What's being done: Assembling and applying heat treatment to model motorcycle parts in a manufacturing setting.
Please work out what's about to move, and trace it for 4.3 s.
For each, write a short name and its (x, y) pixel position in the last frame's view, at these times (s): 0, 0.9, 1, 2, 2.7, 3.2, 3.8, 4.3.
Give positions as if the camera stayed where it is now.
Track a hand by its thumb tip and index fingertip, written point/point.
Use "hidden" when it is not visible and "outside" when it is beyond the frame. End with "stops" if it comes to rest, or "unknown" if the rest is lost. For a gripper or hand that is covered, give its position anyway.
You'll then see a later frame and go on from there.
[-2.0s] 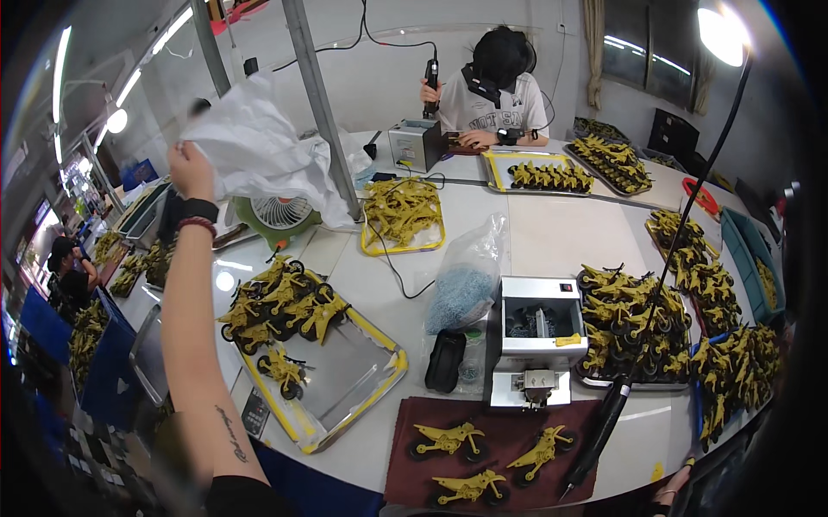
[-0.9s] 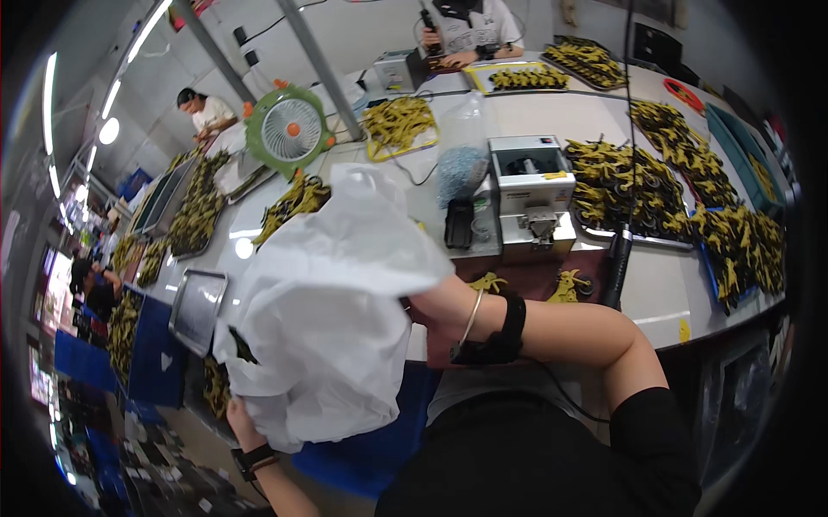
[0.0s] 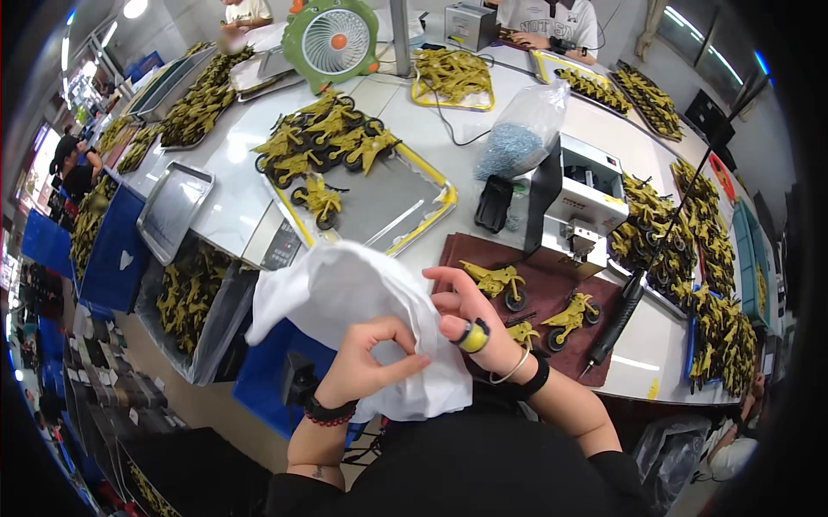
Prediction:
thin white wrapping sheet: (365, 308) (385, 298) (380, 295) (301, 399) (318, 392) (351, 369) (282, 346) (316, 365)
thin white wrapping sheet: (384, 308) (410, 306) (410, 298) (487, 268) (521, 269) (526, 273) (527, 318) (528, 347)
left hand: (421, 358)/(412, 353) (391, 346)/(400, 340) (424, 350)/(424, 344) (278, 467)/(275, 467) (297, 444)/(288, 453) (348, 400)/(342, 384) (278, 419)/(267, 399) (325, 407)/(312, 402)
right hand: (429, 322)/(422, 283) (442, 321)/(434, 289) (430, 337)/(430, 291) (633, 279)/(629, 271) (661, 297)/(660, 289) (654, 293)/(654, 283) (640, 293)/(641, 284) (625, 289)/(628, 278)

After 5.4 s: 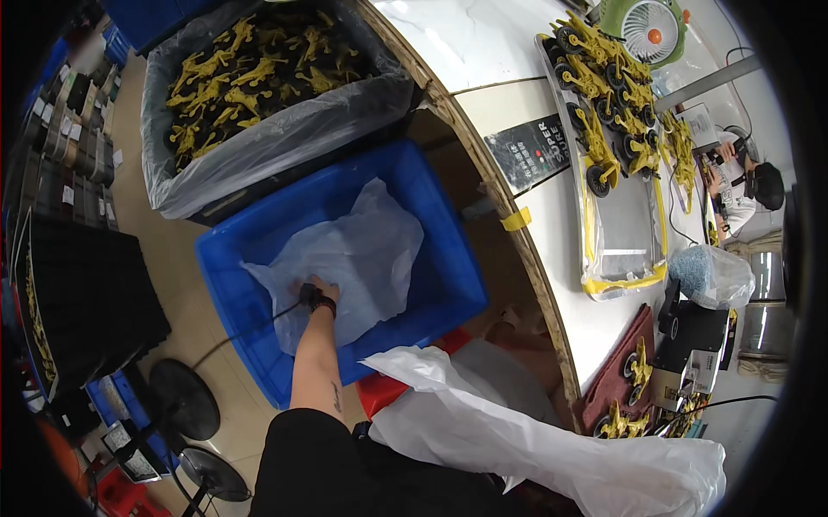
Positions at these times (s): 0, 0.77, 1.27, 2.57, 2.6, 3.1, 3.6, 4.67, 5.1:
thin white wrapping sheet: (347, 265) (525, 368) stops
thin white wrapping sheet: (530, 439) (556, 440) (494, 337) (681, 93) (676, 106) (688, 132) stops
black electric screwdriver: hidden hidden (636, 444) (636, 444) (636, 444) (636, 444) (636, 444) (669, 483) (665, 481)
yellow toy motorcycle: hidden hidden (610, 428) (610, 428) (610, 428) (610, 428) (610, 428) (561, 413) (537, 411)
left hand: (335, 287)/(314, 275) (406, 257)/(448, 250) (451, 402)/(479, 349) (637, 48)/(622, 51) (631, 48)/(616, 49) (641, 40)/(609, 23) (665, 403)/(684, 404) (610, 445)/(629, 436) (596, 162)/(616, 136)
right hand: (651, 431)/(656, 424) (651, 420)/(659, 411) (468, 453)/(474, 435) (605, 456)/(604, 454) (604, 456)/(603, 455) (592, 456)/(590, 461) (651, 446)/(648, 440) (671, 490)/(680, 474) (665, 485)/(669, 472)

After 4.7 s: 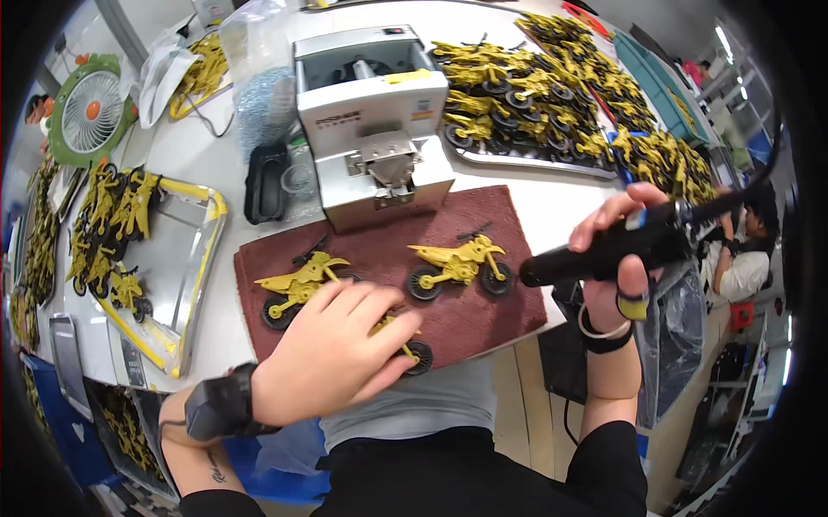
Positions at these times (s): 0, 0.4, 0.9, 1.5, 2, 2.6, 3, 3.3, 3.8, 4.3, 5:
black electric screwdriver: (615, 248) (604, 248) (636, 269) (667, 342) (669, 342) (538, 111) (449, 103) (483, 295) (454, 403) (461, 391) (461, 173)
yellow toy motorcycle: (388, 343) (395, 350) (395, 350) (395, 350) (372, 356) (389, 346) (404, 345) (415, 343) (425, 336) (421, 337) (419, 340)
yellow toy motorcycle: (458, 264) (458, 264) (458, 264) (454, 244) (453, 253) stops
yellow toy motorcycle: (127, 290) (131, 296) (383, 353) (511, 314) (479, 307) stops
left hand: (401, 360)/(411, 322) (136, 292)/(120, 264) (423, 412)/(399, 301) (512, 332)/(507, 280) (424, 392)/(420, 325) (371, 365)/(351, 326) (373, 367)/(353, 327) (374, 368)/(357, 329) (378, 371)/(365, 328) stops
right hand: (627, 270)/(631, 181) (604, 267)/(608, 207) (668, 286)/(662, 236) (699, 377)/(704, 331) (710, 376)/(716, 322) (751, 95)/outside (605, 9)/outside (603, 467)/(553, 198) outside/(417, 423) outside/(420, 409) (645, 89)/(491, 31)

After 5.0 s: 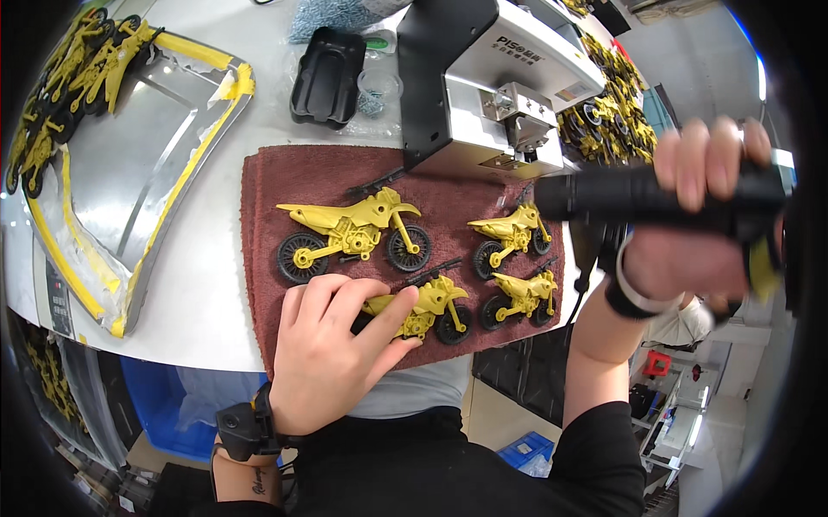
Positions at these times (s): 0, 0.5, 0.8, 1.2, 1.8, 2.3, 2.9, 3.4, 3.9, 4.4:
black electric screwdriver: (666, 196) (603, 358) (601, 359) (677, 151) (621, 384) (605, 391) (688, 186) (624, 323) (520, 438) (603, 388)
yellow toy motorcycle: (417, 310) (417, 310) (416, 308) (419, 310) (419, 310) (418, 309) (420, 304) (400, 310) stops
left hand: (401, 345)/(410, 296) (404, 349)/(412, 298) (400, 348)/(412, 297) (402, 346)/(412, 297) (403, 347)/(410, 295) (403, 344)/(411, 294) (400, 345)/(417, 290) (449, 321)/(461, 279) (458, 325)/(464, 275) (455, 323)/(464, 278)
right hand: (785, 246)/(751, 149) (639, 475)/(681, 352) (625, 479)/(665, 368) unknown

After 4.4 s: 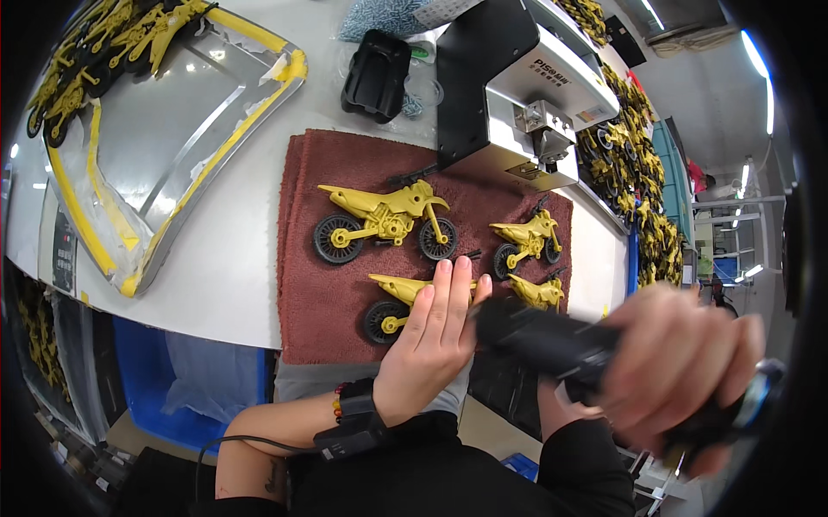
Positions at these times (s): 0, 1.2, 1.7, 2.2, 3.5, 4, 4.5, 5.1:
black electric screwdriver: (615, 364) (572, 328) (678, 267) (670, 202) (676, 164) (590, 238) (582, 270) (699, 187)
yellow toy motorcycle: (386, 217) (386, 217) (386, 217) (396, 217) (400, 223) (395, 224) (403, 225) (403, 231)
left hand: (465, 321)/(477, 277) (472, 333)/(472, 287) (457, 328)/(476, 281) (379, 248)/(405, 181) (386, 249)/(400, 203) (394, 254)/(401, 204) (385, 255)/(408, 204) (391, 259)/(412, 211)
right hand: (685, 488)/(725, 390) (620, 458)/(647, 317) (767, 366)/(774, 274) (776, 245)/(744, 155) (766, 197)/(735, 130) (732, 376)/(710, 206) (668, 430)/(653, 242) unknown

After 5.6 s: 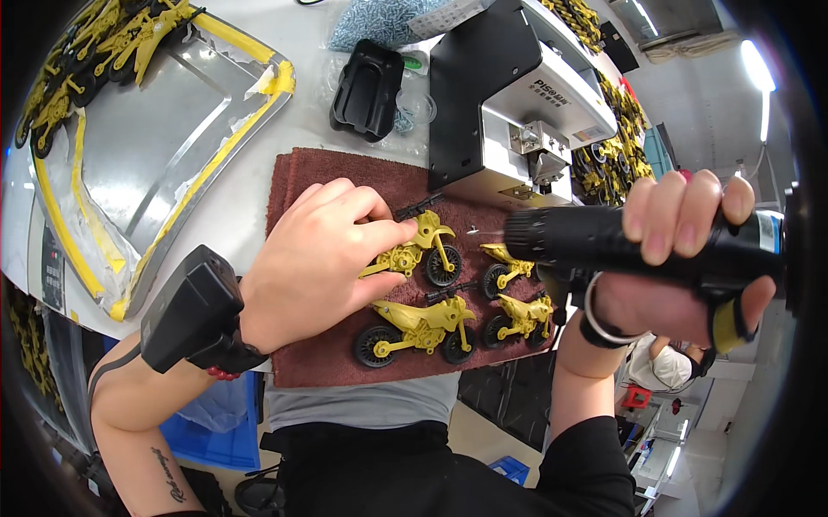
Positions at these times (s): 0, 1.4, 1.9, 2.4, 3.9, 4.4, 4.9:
black electric screwdriver: (647, 243) (664, 266) (618, 296) (628, 320) (558, 361) (716, 209) (676, 266)
right hand: (765, 315)/(739, 207) (760, 339)/(742, 247) (699, 384)/(678, 274) (675, 431)/(688, 321) outside/(619, 290) unknown

